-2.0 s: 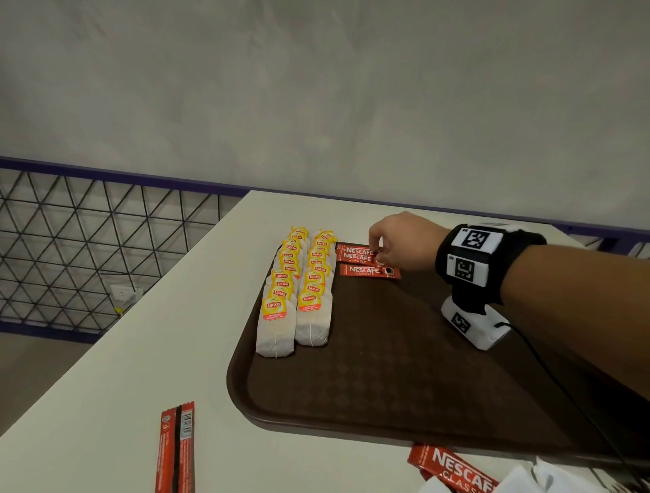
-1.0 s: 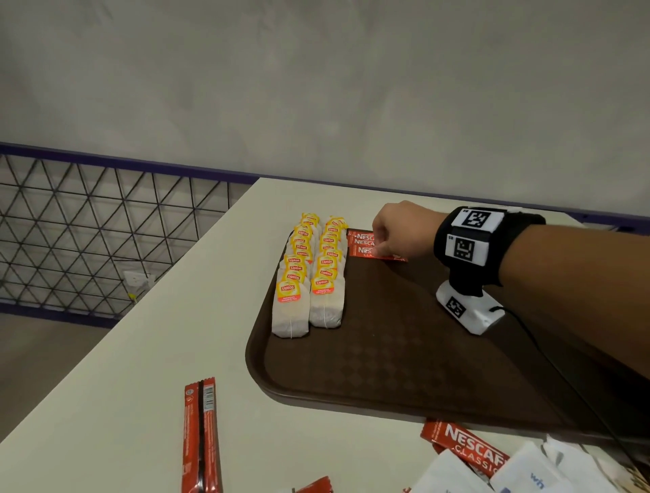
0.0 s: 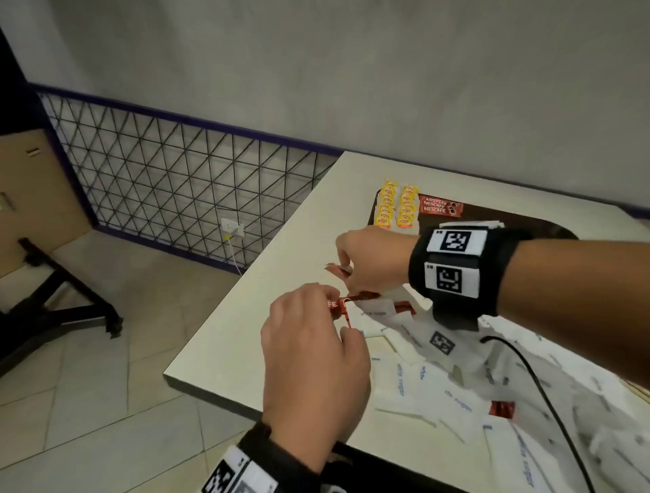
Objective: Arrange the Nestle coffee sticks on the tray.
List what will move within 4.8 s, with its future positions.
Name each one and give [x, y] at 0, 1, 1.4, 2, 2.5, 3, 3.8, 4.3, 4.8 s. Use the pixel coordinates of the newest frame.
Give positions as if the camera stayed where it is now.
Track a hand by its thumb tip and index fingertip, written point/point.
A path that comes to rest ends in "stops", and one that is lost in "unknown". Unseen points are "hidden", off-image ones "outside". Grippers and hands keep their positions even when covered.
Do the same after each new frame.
red Nescafe coffee stick: [343, 274] [333, 295] [448, 313] [484, 378] [497, 384] [513, 376] [506, 382] [497, 369] hidden
red Nescafe coffee stick: [335, 307] [323, 304] [383, 302] hidden hidden [444, 375] [459, 379] [459, 374] hidden
left hand: [346, 324]/[348, 296] [321, 318]/[291, 249] [422, 342]/[401, 299] [483, 379]/[472, 362] [480, 387]/[474, 360] [486, 404]/[470, 336] [484, 397]/[486, 378] [514, 402]/[481, 372] unknown
right hand: [348, 278]/[346, 264] [346, 296]/[340, 293] [452, 337]/[445, 329] [536, 400]/[509, 352] [559, 408]/[553, 383] [591, 408]/[577, 389] [606, 398]/[581, 395] [515, 396]/[492, 381] unknown

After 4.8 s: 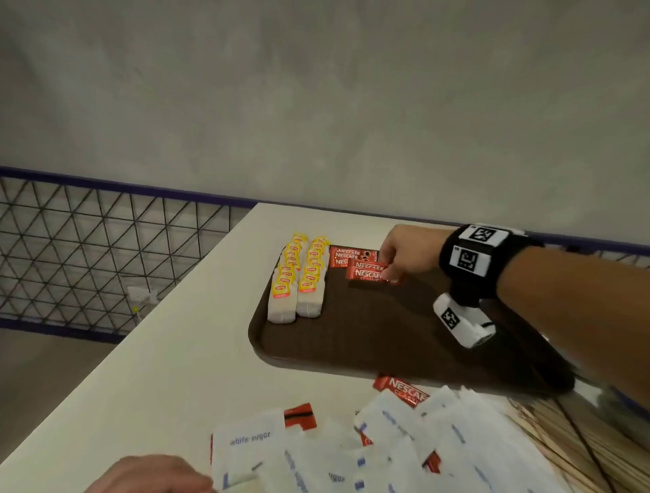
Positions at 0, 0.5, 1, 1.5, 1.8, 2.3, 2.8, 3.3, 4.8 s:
red Nescafe coffee stick: [295, 418] [295, 418] [295, 418] [295, 418] [295, 419] [311, 389] outside outside outside
red Nescafe coffee stick: [405, 390] [405, 390] [405, 390] [405, 390] [405, 390] [405, 390] [405, 390] [391, 389] outside

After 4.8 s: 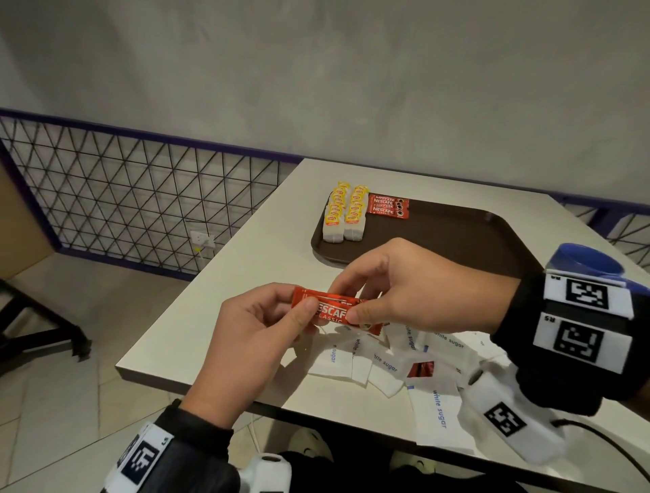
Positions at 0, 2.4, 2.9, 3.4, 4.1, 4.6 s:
red Nescafe coffee stick: [333, 313] [391, 220] [385, 220] stops
red Nescafe coffee stick: [335, 301] [389, 213] stops
white sugar packet: [410, 298] [410, 298] [410, 298] [410, 298] [404, 284] [362, 293]
right hand: [343, 317]/[326, 299] [398, 218]/[396, 206] [390, 221]/[395, 207] [383, 230]/[387, 230] [401, 301]/[404, 288] [369, 268]/[366, 260]

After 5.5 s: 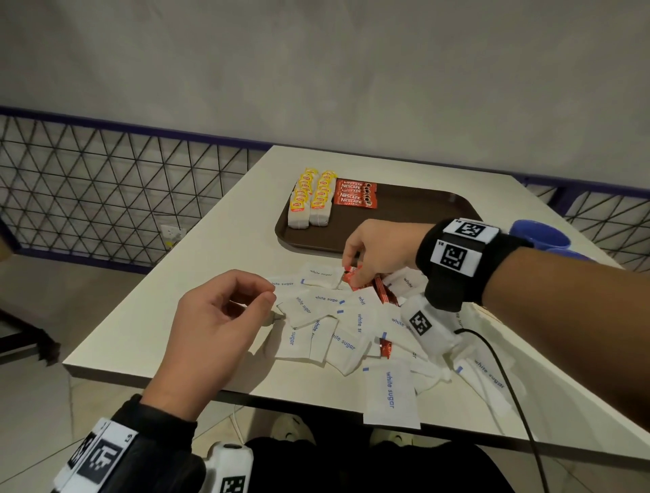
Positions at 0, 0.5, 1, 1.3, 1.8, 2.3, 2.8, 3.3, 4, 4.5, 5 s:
pair of red Nescafe sticks: [362, 278] [379, 218] [459, 308] [460, 323] [453, 317] [433, 316] [427, 303] [443, 319] [440, 329] [435, 326] [435, 335]
red Nescafe coffee stick: hidden [399, 231] [452, 339] [418, 348] [406, 319] [394, 291] [366, 285] [409, 295] hidden hidden [392, 309]
left hand: [269, 298]/[275, 296] [341, 363]/[336, 329] [417, 393]/[402, 359] [409, 349]/[386, 285] [403, 326]/[407, 291] [376, 318]/[387, 283] [357, 302]/[368, 275] [385, 328]/[397, 298] [390, 326]/[395, 303] [393, 334]/[396, 313] [379, 311]/[387, 314]
right hand: [348, 282]/[346, 270] [368, 189]/[372, 180] [467, 276]/[457, 275] [458, 300]/[452, 294] [426, 313]/[437, 287] [432, 316]/[439, 306] [436, 322]/[437, 306] [443, 314]/[438, 308] [437, 322]/[439, 293] [431, 322]/[432, 292] [431, 327]/[437, 296]

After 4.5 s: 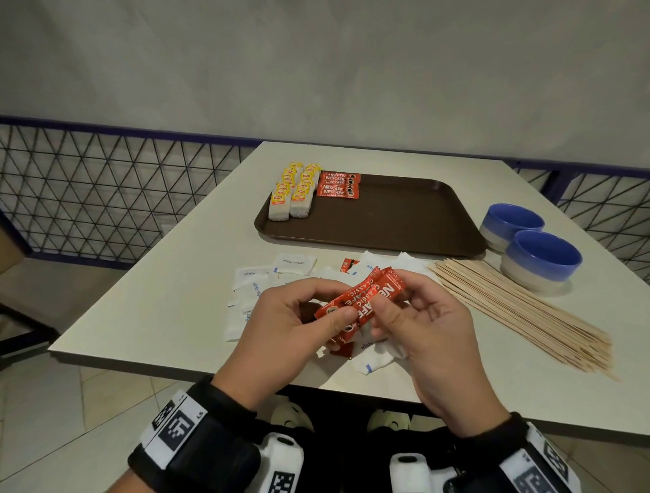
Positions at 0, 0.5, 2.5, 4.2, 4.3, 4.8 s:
pair of red Nescafe sticks: [366, 301] [371, 310] hidden hidden [300, 193] [300, 193]
red Nescafe coffee stick: hidden [348, 291] hidden [264, 247] [274, 252] [269, 251]
left hand: [349, 315]/[353, 295] [334, 293]/[344, 296] unknown

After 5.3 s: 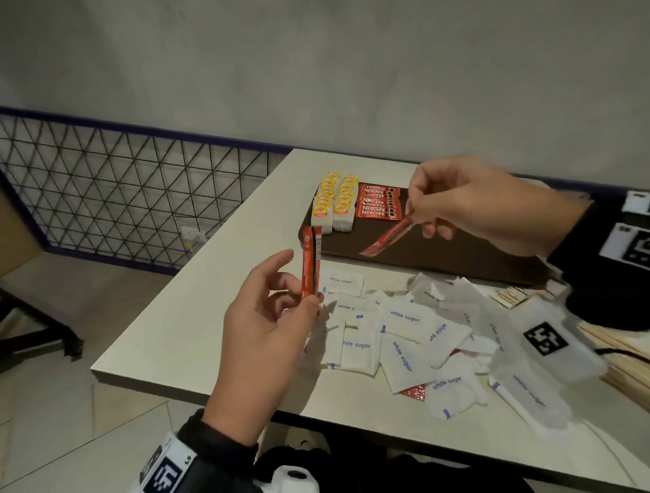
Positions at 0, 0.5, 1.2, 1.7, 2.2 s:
red Nescafe coffee stick: [311, 264] [315, 259] [352, 306] [338, 297] [296, 260]
red Nescafe coffee stick: [390, 236] [361, 299] [358, 296] [352, 300] [324, 257]
left hand: [310, 298]/[300, 254] [308, 289]/[313, 279] [346, 315]/[349, 305] [337, 303]/[340, 289] [305, 287]/[315, 273]
right hand: [410, 220]/[414, 216] [387, 302]/[385, 293] [364, 291]/[370, 292] [365, 292]/[360, 282] [318, 283]/[314, 280]

